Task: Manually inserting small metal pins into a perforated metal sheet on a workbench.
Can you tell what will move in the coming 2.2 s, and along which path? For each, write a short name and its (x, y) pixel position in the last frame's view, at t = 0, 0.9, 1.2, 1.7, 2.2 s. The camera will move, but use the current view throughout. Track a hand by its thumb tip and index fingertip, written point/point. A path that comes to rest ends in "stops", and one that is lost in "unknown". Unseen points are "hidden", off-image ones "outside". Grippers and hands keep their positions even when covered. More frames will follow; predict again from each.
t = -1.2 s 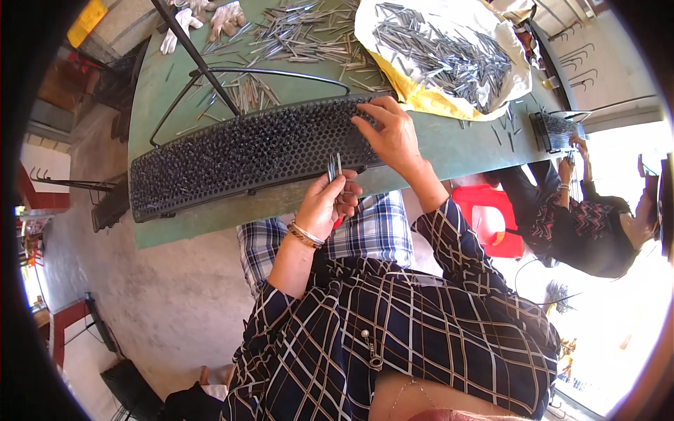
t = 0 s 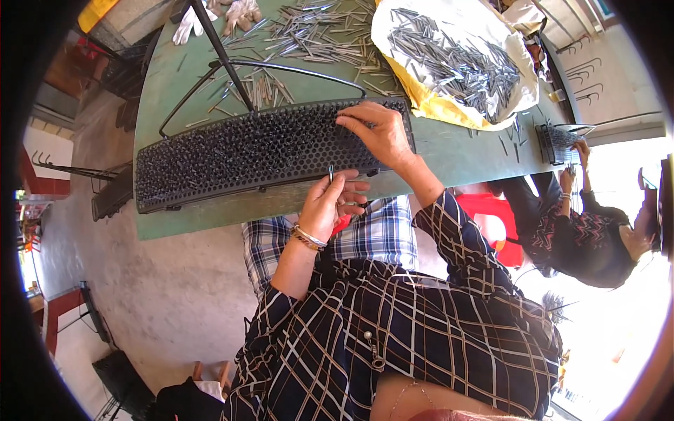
right hand: (344, 123)/(346, 116) (341, 129)/(340, 120) (340, 132)/(338, 121) (341, 135)/(340, 124) (347, 137)/(346, 129)

